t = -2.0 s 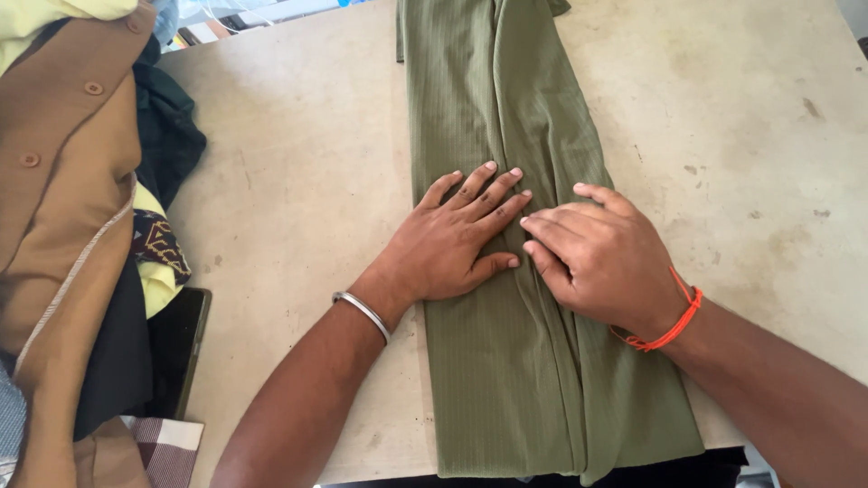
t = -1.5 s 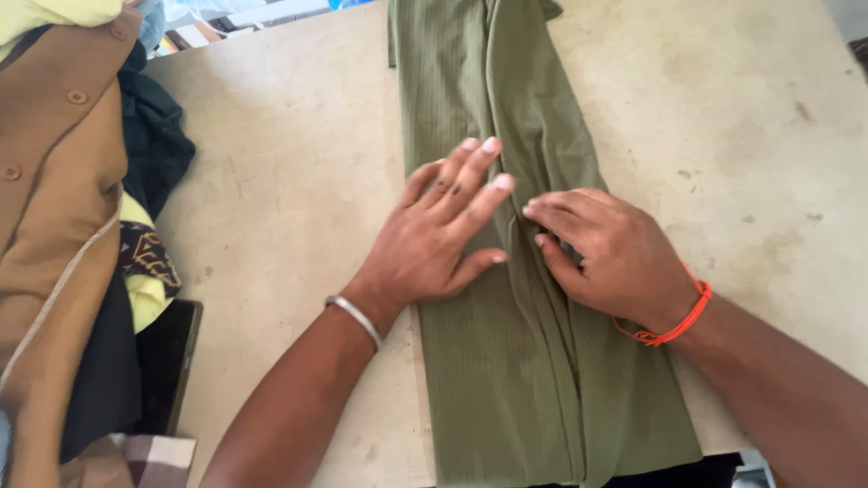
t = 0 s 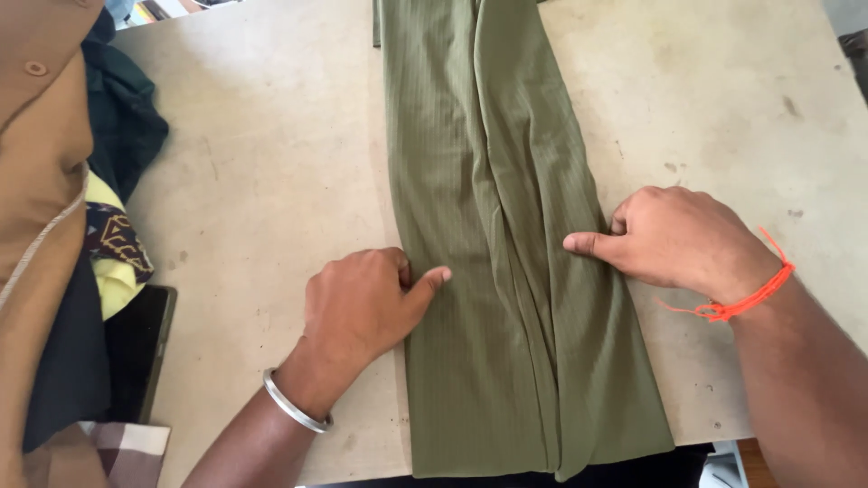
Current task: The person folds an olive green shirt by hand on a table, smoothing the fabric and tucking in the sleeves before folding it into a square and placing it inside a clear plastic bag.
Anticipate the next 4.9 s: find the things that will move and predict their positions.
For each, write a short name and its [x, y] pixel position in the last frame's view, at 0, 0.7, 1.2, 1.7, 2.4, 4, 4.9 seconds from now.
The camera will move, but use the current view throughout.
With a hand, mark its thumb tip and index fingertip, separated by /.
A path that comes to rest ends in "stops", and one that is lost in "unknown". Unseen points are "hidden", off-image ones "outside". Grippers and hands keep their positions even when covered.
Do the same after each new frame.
olive green button-up shirt: [509, 237] [497, 244] [501, 246] [501, 246] [515, 263] [507, 309] [499, 241]
left hand: [445, 270]/[396, 300] [421, 239]/[390, 268] [405, 335]/[380, 253] [392, 483]/[393, 477] [445, 471]/[427, 430] unknown
right hand: [573, 240]/[653, 266] [567, 213]/[603, 247] [584, 309]/[639, 188] [645, 467]/[652, 461] [640, 455]/[642, 427] outside [593, 220]/[582, 210]

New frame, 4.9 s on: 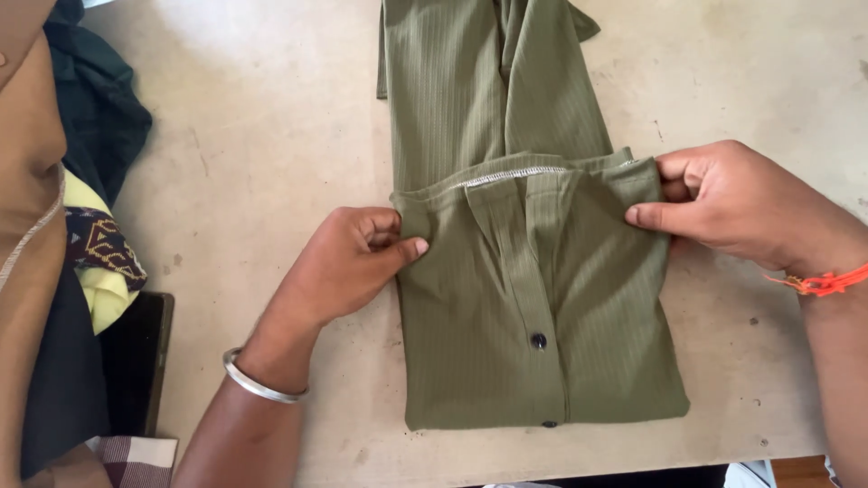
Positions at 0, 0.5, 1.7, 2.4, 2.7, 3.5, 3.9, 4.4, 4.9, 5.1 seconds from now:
olive green button-up shirt: [522, 237] [523, 226] [516, 234] [513, 226] [509, 313] [513, 248] [510, 230] [513, 262] [534, 362] [532, 361]
left hand: [419, 236]/[415, 248] [392, 208]/[392, 199] [463, 359]/[425, 328] [404, 424]/[385, 429] outside [374, 163]/[393, 173] [367, 140]/[372, 135] [420, 192]/[382, 131] [439, 284]/[445, 258] [445, 287]/[444, 263]
right hand: [628, 209]/[614, 197] [629, 176]/[628, 162] [629, 378]/[640, 328] [668, 408]/[665, 385] outside/[764, 473] [616, 142]/[606, 135] [606, 110]/[603, 97] [583, 193]/[575, 137] [622, 279]/[614, 262] [609, 276]/[596, 259]

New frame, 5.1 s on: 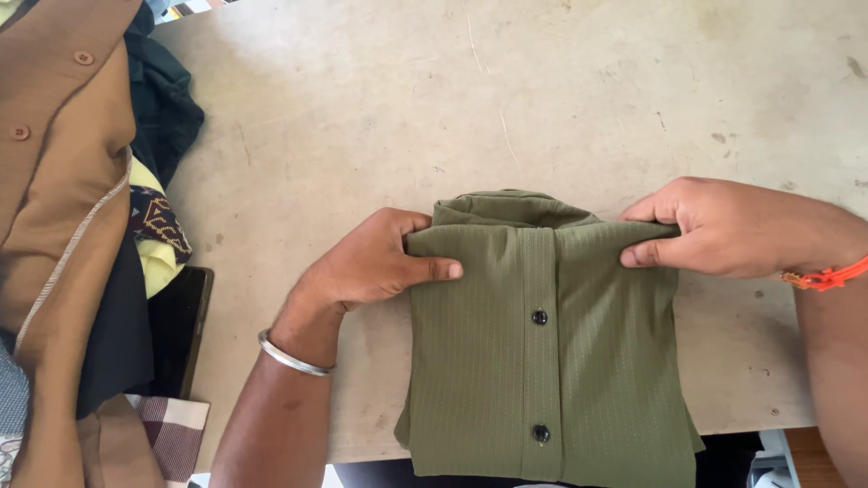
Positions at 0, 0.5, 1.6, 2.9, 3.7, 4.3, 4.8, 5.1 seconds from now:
olive green button-up shirt: [545, 342] [542, 164] [530, 218] [538, 225] [540, 228] [563, 231] [580, 257] [581, 287]
left hand: [463, 269]/[462, 249] [440, 223]/[423, 186] [459, 258]/[448, 229] [434, 174]/[406, 161] [428, 175]/[402, 132] [485, 190]/[465, 134] [470, 194]/[446, 173] [472, 242]/[437, 202]
right hand: [619, 262]/[607, 249] [717, 151]/[689, 126] [628, 209]/[632, 158] [564, 265]/[552, 203] [614, 193]/[627, 136] [615, 127]/[633, 123] [630, 129]/[630, 85] [673, 124]/[685, 65]

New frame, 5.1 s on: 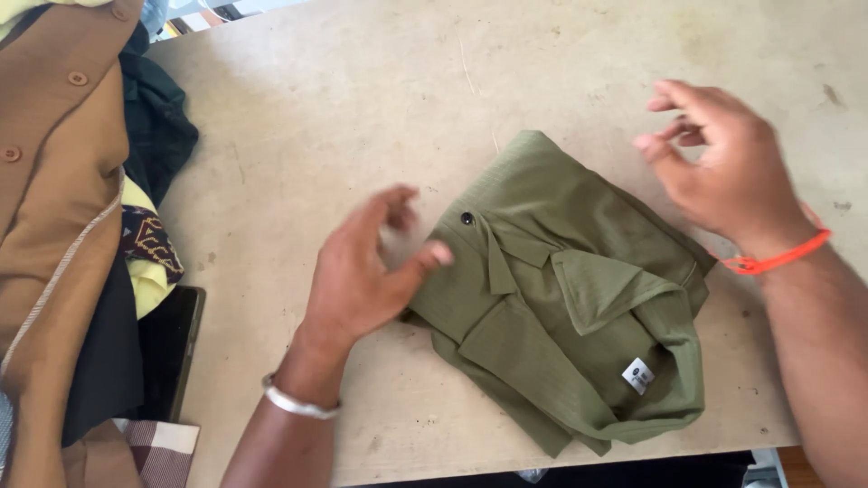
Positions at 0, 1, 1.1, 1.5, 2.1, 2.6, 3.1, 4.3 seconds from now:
olive green button-up shirt: [559, 296] [546, 274] [530, 245] [443, 192] [488, 205] [515, 232] [534, 243] [541, 231]
left hand: [453, 251]/[420, 213] [543, 380]/[561, 276] [543, 337]/[543, 237] [521, 292]/[476, 193] [422, 222]/[374, 169] [448, 244]/[401, 189] [441, 226]/[394, 182] [419, 205]/[414, 151]
right hand: [643, 140]/[652, 85] [660, 142]/[649, 117] [661, 142]/[649, 118] [681, 128]/[672, 100] [582, 354]/[560, 339] [579, 228]/[598, 211] [587, 231]/[595, 201] [625, 163]/[623, 141]

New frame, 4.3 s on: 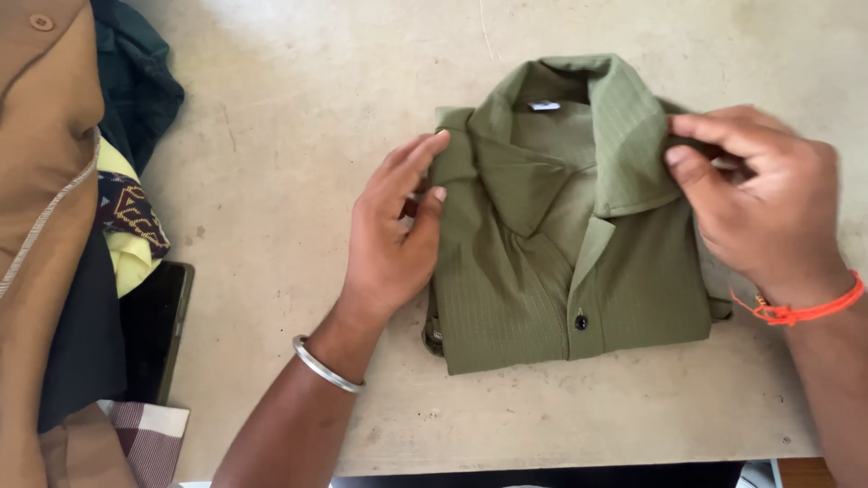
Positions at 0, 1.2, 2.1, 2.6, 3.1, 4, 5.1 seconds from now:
olive green button-up shirt: [567, 224] [575, 241] stops
clear plastic bag: hidden hidden [514, 460] outside [580, 51] [494, 255] [534, 101]
left hand: [439, 194]/[436, 134] [553, 277]/[542, 189] [477, 235]/[463, 166] [468, 246]/[438, 178] [474, 267]/[369, 148] [262, 172]/[327, 104] [283, 162]/[297, 143]
right hand: [675, 154]/[673, 128] [555, 282]/[545, 203] [533, 474]/[547, 408] outside outside/[848, 195] [674, 188]/[657, 209] [700, 159]/[715, 62]

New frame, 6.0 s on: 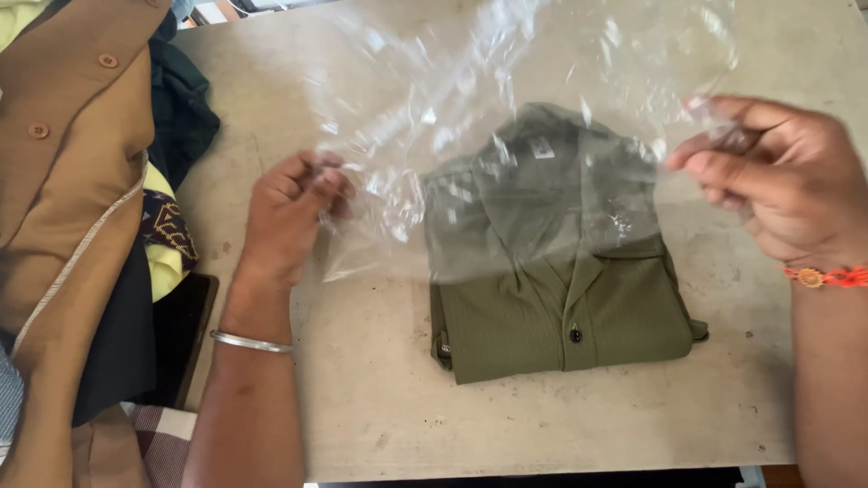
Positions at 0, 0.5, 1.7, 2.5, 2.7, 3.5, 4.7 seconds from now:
clear plastic bag: [515, 129] [559, 99] [538, 130] [506, 136] [530, 155] [509, 209] [510, 217]
left hand: [339, 174]/[349, 169] [326, 172]/[332, 158] [287, 162]/[290, 160] [253, 156]/[257, 154] [275, 163]/[281, 162] [256, 158]/[260, 153] [378, 204]/[326, 117]
right hand: [699, 167]/[686, 116] [723, 132]/[755, 68] [761, 151]/[703, 108] [711, 236]/[665, 124] [605, 271]/[584, 190] [562, 294]/[557, 186] [555, 310]/[569, 169]

